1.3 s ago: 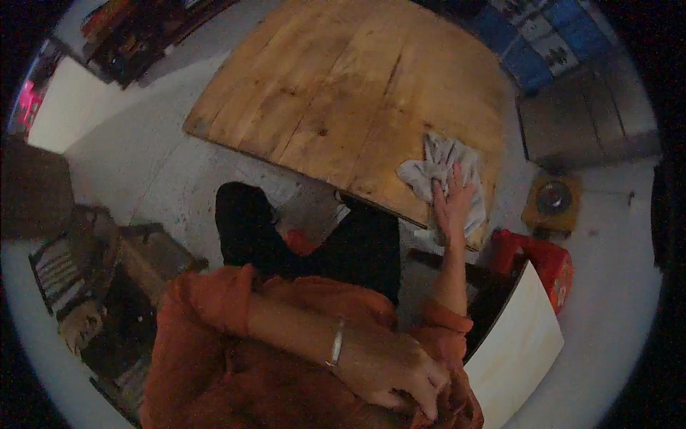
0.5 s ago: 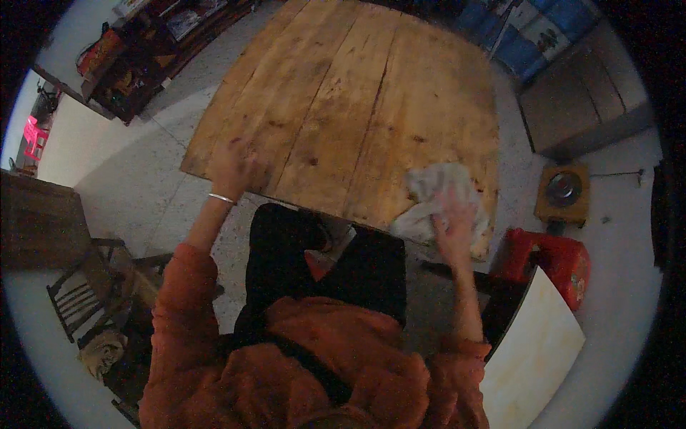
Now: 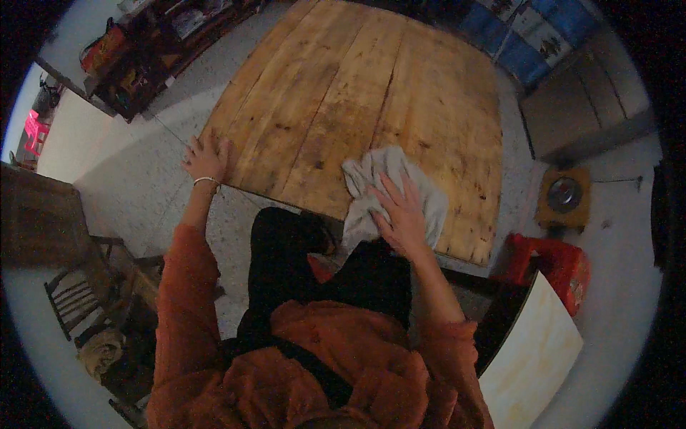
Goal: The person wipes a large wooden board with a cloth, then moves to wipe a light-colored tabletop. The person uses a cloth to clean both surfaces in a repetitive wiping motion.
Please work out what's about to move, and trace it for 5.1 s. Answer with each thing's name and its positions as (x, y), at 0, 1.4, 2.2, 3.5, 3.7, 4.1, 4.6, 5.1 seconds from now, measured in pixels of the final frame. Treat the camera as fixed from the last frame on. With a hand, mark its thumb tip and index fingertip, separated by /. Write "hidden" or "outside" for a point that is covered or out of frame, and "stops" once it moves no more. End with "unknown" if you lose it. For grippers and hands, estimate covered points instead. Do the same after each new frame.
light gray cloth: (391, 196) (439, 219) (479, 197) (435, 162) (390, 164) (424, 152) (437, 179) (410, 202)
left hand: (225, 143)/(208, 131) (214, 144)/(197, 130) (217, 142)/(201, 131) (230, 134)/(215, 121) (235, 131)/(220, 118) (239, 128)/(223, 115) (236, 127)/(222, 113) (233, 129)/(217, 117)
right hand: (377, 213)/(371, 185) (427, 239)/(432, 213) (471, 198)/(482, 183) (419, 155)/(424, 136) (374, 172)/(371, 149) (402, 154)/(406, 130) (419, 180)/(423, 157) (399, 214)/(402, 188)

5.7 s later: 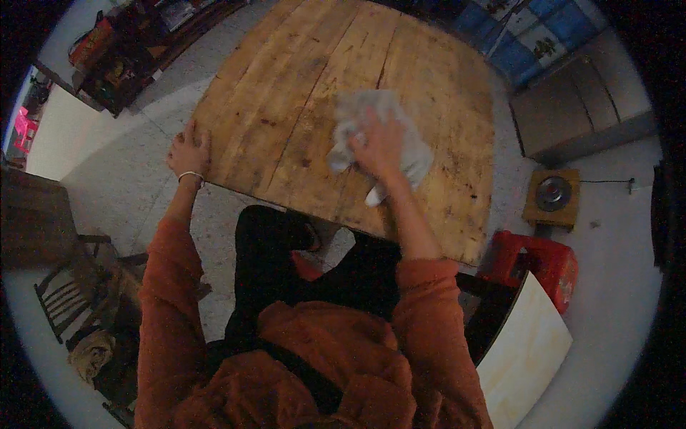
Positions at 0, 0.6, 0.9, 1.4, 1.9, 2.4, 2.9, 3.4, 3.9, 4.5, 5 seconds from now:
light gray cloth: (379, 136) (403, 141) (372, 182) (339, 156) (348, 122) (357, 121) (381, 182) (359, 168) (395, 125) (456, 163) (446, 182)
right hand: (351, 141)/(356, 116) (380, 144)/(389, 122) (358, 200)/(352, 173) (325, 170)/(316, 146) (319, 133)/(316, 110) (327, 127)/(328, 103) (369, 200)/(364, 168) (347, 186)/(339, 158) (371, 125)/(378, 105) (443, 156)/(453, 140) (433, 185)/(438, 163)

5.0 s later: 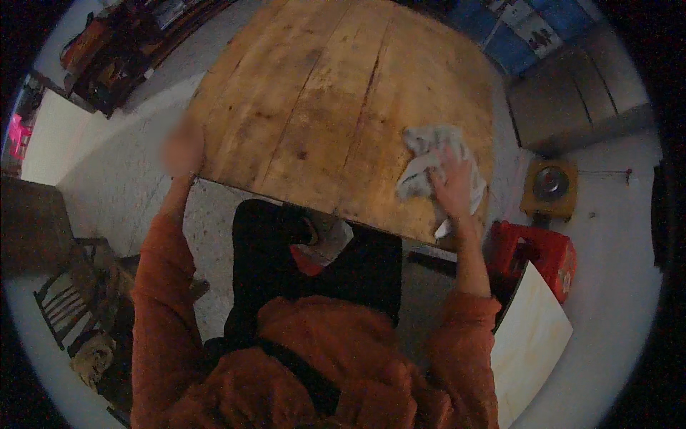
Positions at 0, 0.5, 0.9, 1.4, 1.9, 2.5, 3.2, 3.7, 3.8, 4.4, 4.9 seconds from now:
light gray cloth: (442, 172) (457, 203) (386, 128) (395, 149) (341, 154) (301, 167) (281, 141) (272, 162) (309, 174) (469, 157) (467, 192)
left hand: (197, 128)/(185, 120) (194, 135)/(180, 127) (194, 135)/(180, 122) (200, 135)/(185, 122) (203, 136)/(189, 123) (206, 138)/(191, 126) (213, 137)/(198, 127) (207, 138)/(196, 128) (205, 138)/(194, 128) (197, 140)/(187, 131) (190, 141)/(181, 132)
right hand: (429, 176)/(433, 153) (453, 205)/(469, 188) (366, 134)/(367, 110) (377, 155)/(377, 127) (332, 168)/(317, 147) (297, 189)/(278, 170) (281, 154)/(261, 139) (269, 181)/(248, 168) (311, 198)/(288, 182) (459, 160)/(472, 145) (461, 190)/(475, 173)

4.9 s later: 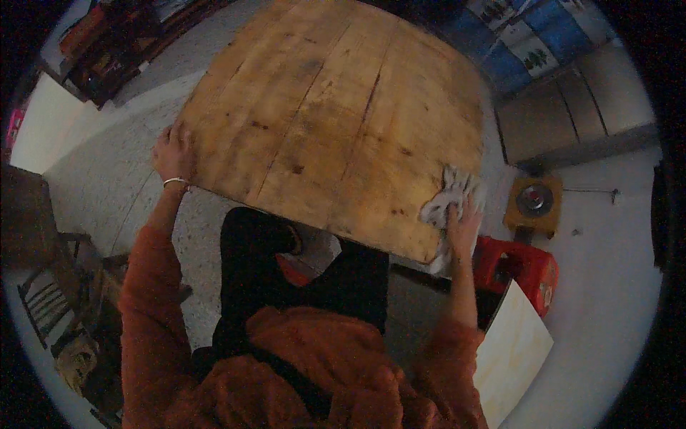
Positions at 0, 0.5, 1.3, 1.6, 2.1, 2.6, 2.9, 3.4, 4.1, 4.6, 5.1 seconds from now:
light gray cloth: (456, 209) (380, 165) (375, 188) (347, 141) (314, 132) (298, 145) (281, 160) (265, 149) (263, 154) (315, 148) (332, 199)
left hand: (187, 134)/(178, 123) (202, 139)/(192, 127) (224, 148)/(213, 134) (219, 143)/(208, 130) (223, 143)/(212, 130) (226, 145)/(216, 133) (219, 144)/(210, 134) (223, 147)/(215, 129) (239, 157)/(229, 135) (245, 157)/(240, 133) (245, 151)/(234, 129)
right hand: (449, 207)/(465, 192) (367, 174)/(369, 148) (370, 205)/(360, 184) (319, 156)/(315, 133) (293, 146)/(285, 124) (289, 160)/(278, 143) (264, 183)/(250, 170) (242, 171)/(231, 157) (254, 180)/(233, 158) (306, 160)/(292, 143) (329, 224)/(310, 205)

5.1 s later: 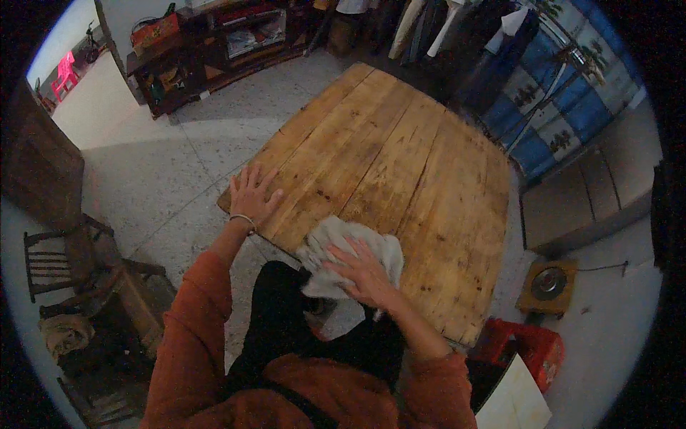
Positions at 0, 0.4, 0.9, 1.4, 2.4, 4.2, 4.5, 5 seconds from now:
light gray cloth: (349, 255) (389, 204) (388, 254) (372, 251) (431, 245) (443, 301) (457, 257) (472, 286)
right hand: (342, 279)/(327, 256) (370, 208)/(368, 189) (376, 268)/(369, 247) (360, 268)/(352, 246) (418, 250)/(426, 229) (430, 308)/(436, 287) (441, 257)/(448, 239) (462, 284)/(471, 269)

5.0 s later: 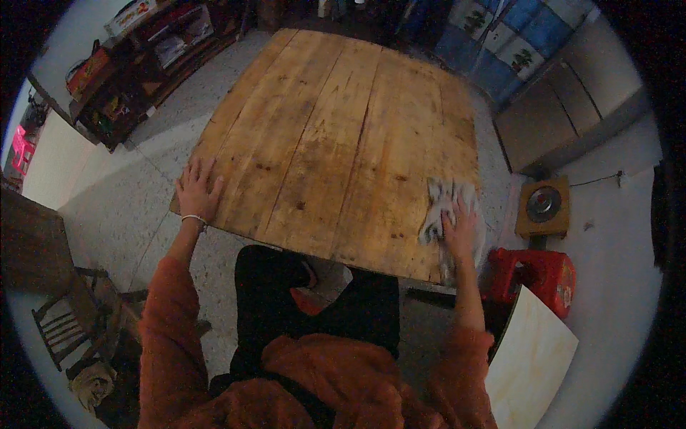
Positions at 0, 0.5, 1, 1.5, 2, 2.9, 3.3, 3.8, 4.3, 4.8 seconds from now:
light gray cloth: (452, 218) (436, 250) (428, 194) (455, 182) (439, 254) (413, 233) (390, 189) (381, 183) (372, 196) (349, 217)
left hand: (220, 180)/(211, 159) (214, 182)/(206, 161) (212, 183)/(204, 163) (218, 186)/(209, 166) (221, 187)/(211, 167) (237, 195)/(226, 175) (243, 194)/(230, 174) stops
right hand: (440, 218)/(447, 200) (425, 259)/(430, 236) (411, 199)/(416, 178) (439, 183)/(451, 167) (425, 262)/(433, 238) (401, 245)/(397, 222) (375, 206)/(371, 184) (360, 197)/(355, 175) (354, 212)/(347, 189) (348, 233)/(329, 219)

